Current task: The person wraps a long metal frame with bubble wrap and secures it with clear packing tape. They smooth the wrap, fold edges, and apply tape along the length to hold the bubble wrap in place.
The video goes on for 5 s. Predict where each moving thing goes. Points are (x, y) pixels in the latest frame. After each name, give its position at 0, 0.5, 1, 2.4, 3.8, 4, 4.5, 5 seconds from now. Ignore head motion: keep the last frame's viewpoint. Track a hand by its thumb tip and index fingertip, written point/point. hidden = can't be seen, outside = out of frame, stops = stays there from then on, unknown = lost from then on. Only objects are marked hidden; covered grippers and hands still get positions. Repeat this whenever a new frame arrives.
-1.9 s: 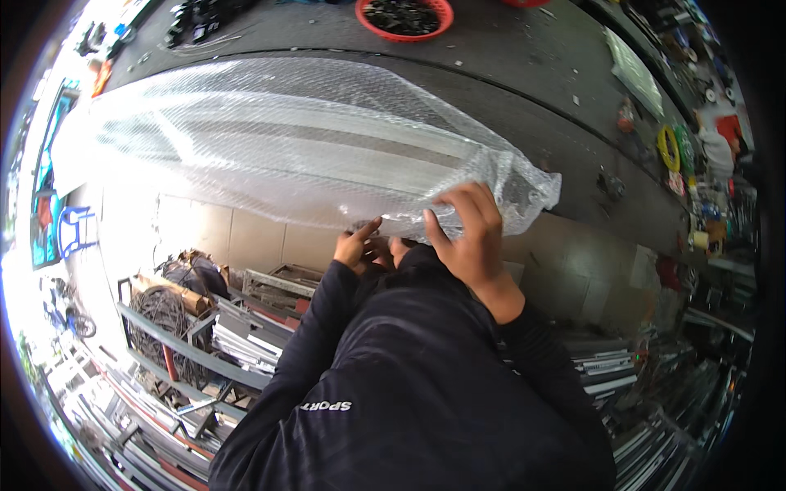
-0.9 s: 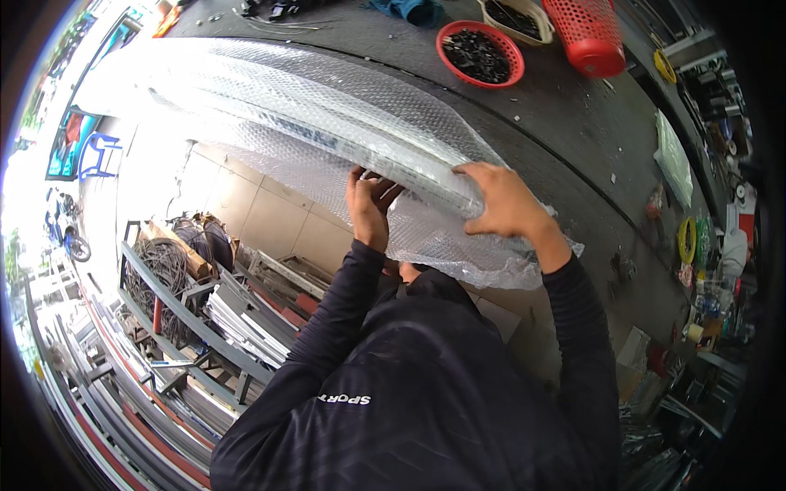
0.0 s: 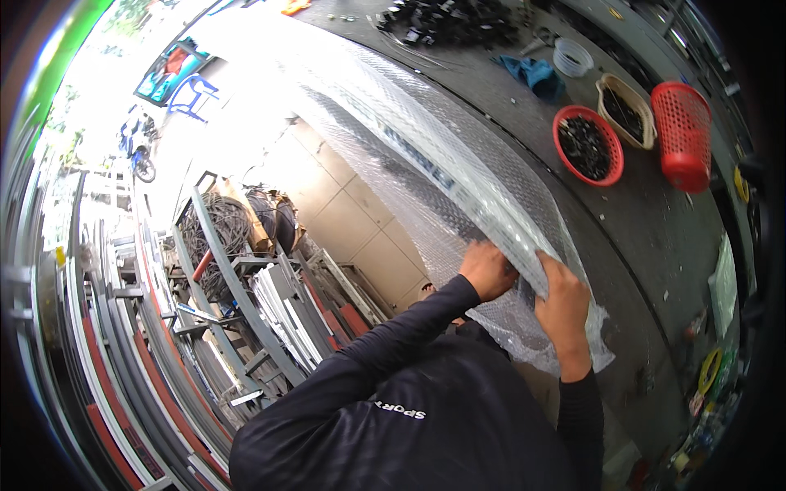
long metal frame: (418, 157) (393, 154) (443, 182) stops
bubble wrap sheet: (411, 169) (399, 155) (433, 179) (462, 182) (457, 174) (461, 180) (460, 178) (456, 184)
left hand: (516, 270)/(517, 256) (507, 267)/(504, 270) (436, 246)/(437, 247) (510, 252)/(531, 228) (449, 165)/(448, 123) (516, 271)/(541, 242) (516, 276)/(543, 246) (513, 278)/(546, 277)
right hand: (544, 294)/(542, 251) (536, 298)/(538, 262) (513, 306)/(525, 274) (624, 331)/(631, 323) (549, 217)/(559, 223) (558, 235)/(574, 234) (581, 247)/(584, 247) (542, 292)/(544, 288)

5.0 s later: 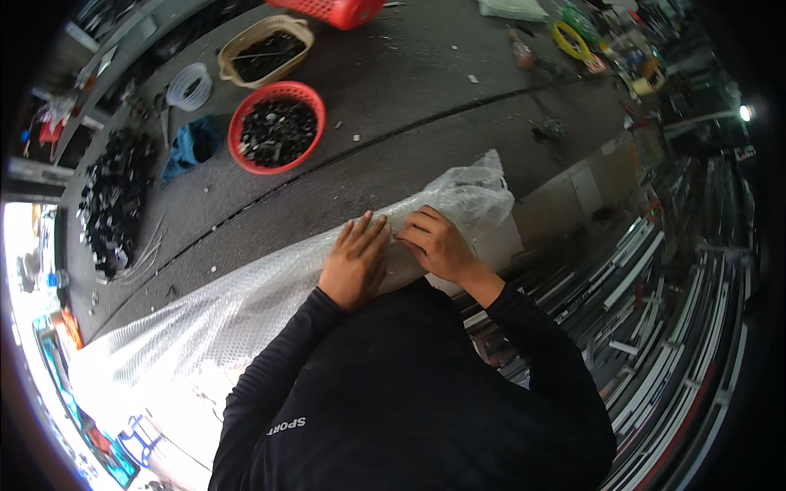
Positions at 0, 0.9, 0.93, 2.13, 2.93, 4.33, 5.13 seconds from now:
bubble wrap sheet: (270, 301) (318, 289) (321, 288) (268, 282) (267, 300) hidden (128, 357)
left hand: (381, 267)/(392, 232) (376, 223)/(379, 207) (380, 214)/(386, 195) (429, 267)/(417, 186) (418, 261)/(417, 180) (471, 284)/(489, 239) (364, 473)/(399, 478)
right hand: (406, 240)/(402, 239) (395, 244)/(392, 237) (393, 246)/(390, 237) (431, 244)/(439, 239) (471, 219)/(469, 219) (363, 413)/(377, 409) (64, 348)/(55, 333)

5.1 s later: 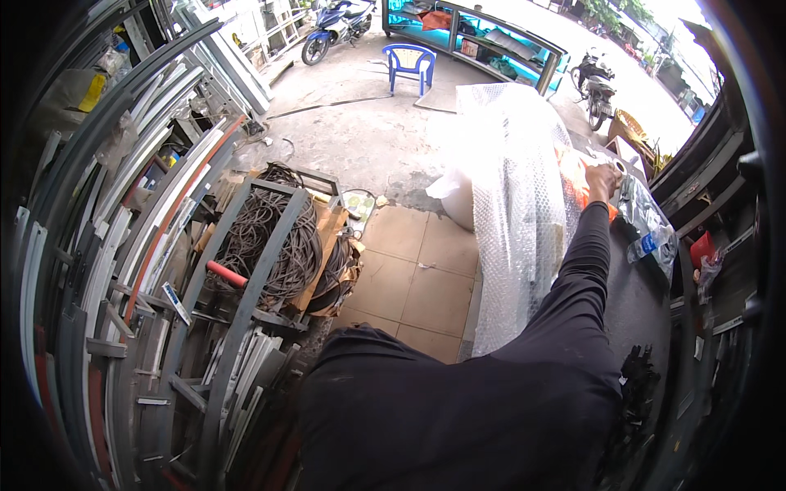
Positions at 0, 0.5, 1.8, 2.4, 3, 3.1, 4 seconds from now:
bubble wrap sheet: (516, 245) (517, 233) outside outside outside outside outside
roll of clear wrapping tape: (612, 171) (617, 166) (263, 485) outside hidden hidden hidden
left hand: (214, 402)/(187, 415) (209, 416)/(186, 432) outside outside outside outside outside
right hand: (592, 164)/(608, 165) (605, 175)/(612, 168) (271, 461)/(262, 478) outside unknown

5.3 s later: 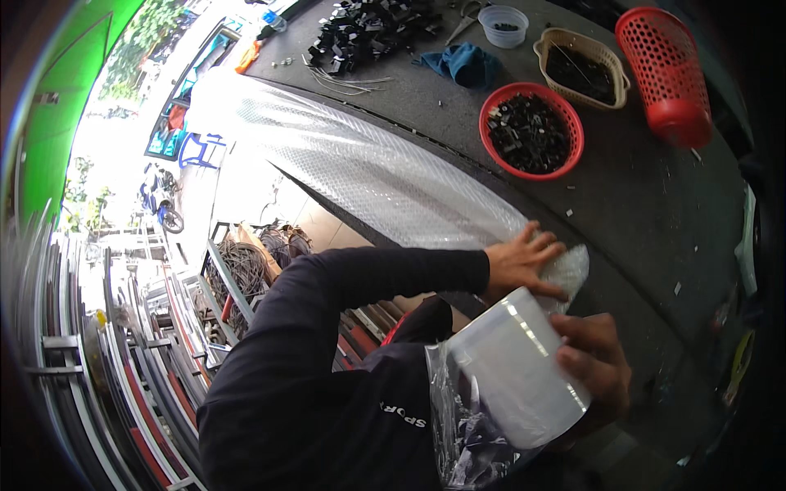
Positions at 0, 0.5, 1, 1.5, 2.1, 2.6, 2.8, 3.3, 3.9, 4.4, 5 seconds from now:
long metal frame: (375, 178) (469, 245) (468, 249) (474, 239) (504, 258) (460, 263) (438, 236) (457, 256) (461, 236) (472, 222) (479, 252)
bubble wrap sheet: (375, 182) (430, 243) (492, 252) (510, 245) (479, 253) (439, 259) (414, 232) (435, 248) (476, 238) (501, 227) (453, 245)
roll of clear wrapping tape: (516, 368) (657, 330) (624, 308) (609, 342) (593, 372) (658, 406) (633, 490) (626, 447) (582, 318) (602, 281) (623, 232)
left hand: (520, 302)/(568, 298) (527, 365)/(565, 367) (530, 417)/(590, 408) (558, 401)/(613, 387) (531, 387)/(593, 380) (492, 373)/(545, 379) (503, 353)/(555, 358) (489, 360)/(560, 347) (524, 376)/(584, 376) (531, 344)/(574, 325) (504, 371)/(576, 353)
right hand: (545, 396)/(551, 355) (656, 361)/(684, 305) (614, 328)/(624, 287) (544, 387)/(554, 351) (564, 361)/(605, 317) (651, 406)/(670, 369) outside (609, 455)/(628, 435) (568, 332)/(578, 288) (526, 383)/(555, 357) (638, 245)/(651, 230)

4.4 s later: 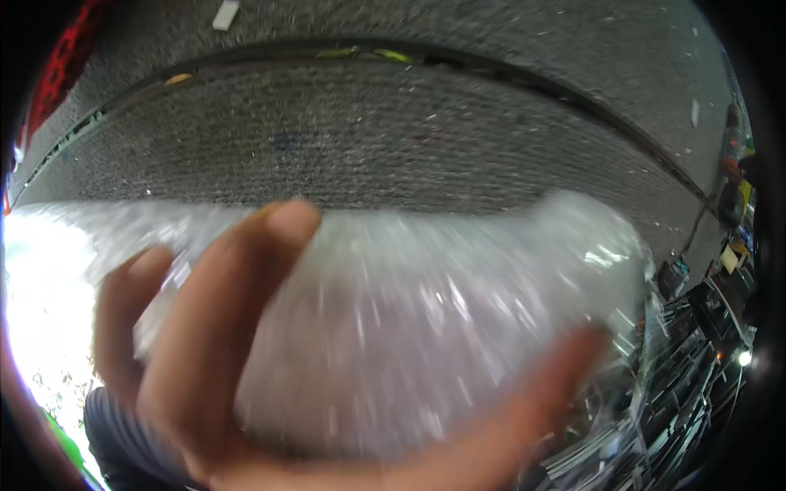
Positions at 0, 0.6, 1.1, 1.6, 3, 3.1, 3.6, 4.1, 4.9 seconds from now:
long metal frame: (111, 252) (91, 336) (104, 242) (106, 242) (52, 316) (72, 301) (63, 273) (77, 276) (81, 220)
bubble wrap sheet: (111, 252) (95, 345) (106, 249) (107, 247) (51, 320) (71, 304) (62, 277) (78, 281) (81, 229)
roll of clear wrapping tape: (528, 453) hidden (399, 405) (391, 470) (394, 404) (386, 349) (411, 430) (236, 461) (379, 463)
left hand: (389, 375)/(467, 357) (369, 429)/(485, 452) (350, 330)/(493, 297) (303, 327)/(276, 202) unknown

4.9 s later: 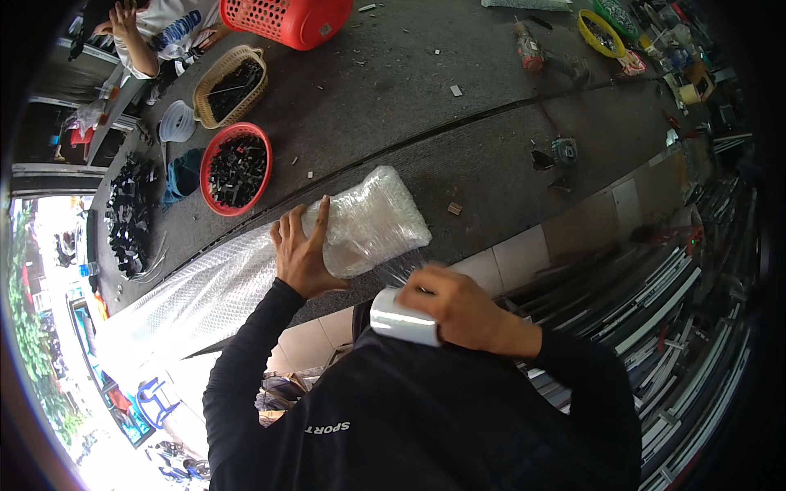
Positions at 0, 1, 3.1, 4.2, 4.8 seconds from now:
long metal frame: (233, 280) (262, 282) (162, 302) stops
bubble wrap sheet: (233, 285) (258, 286) (161, 320) (125, 358) (118, 345)
roll of clear wrapping tape: (407, 317) (447, 276) (132, 239) (105, 300) (105, 300)
left hand: (342, 284)/(327, 199) (409, 273)/(420, 220) (176, 383)/(182, 378) (127, 391)/(124, 389) (99, 356)/(99, 352)
right hand: (421, 308)/(401, 298) (430, 288)/(419, 276) (118, 246)/(127, 244) (141, 390)/(130, 378) (107, 348)/(106, 344)

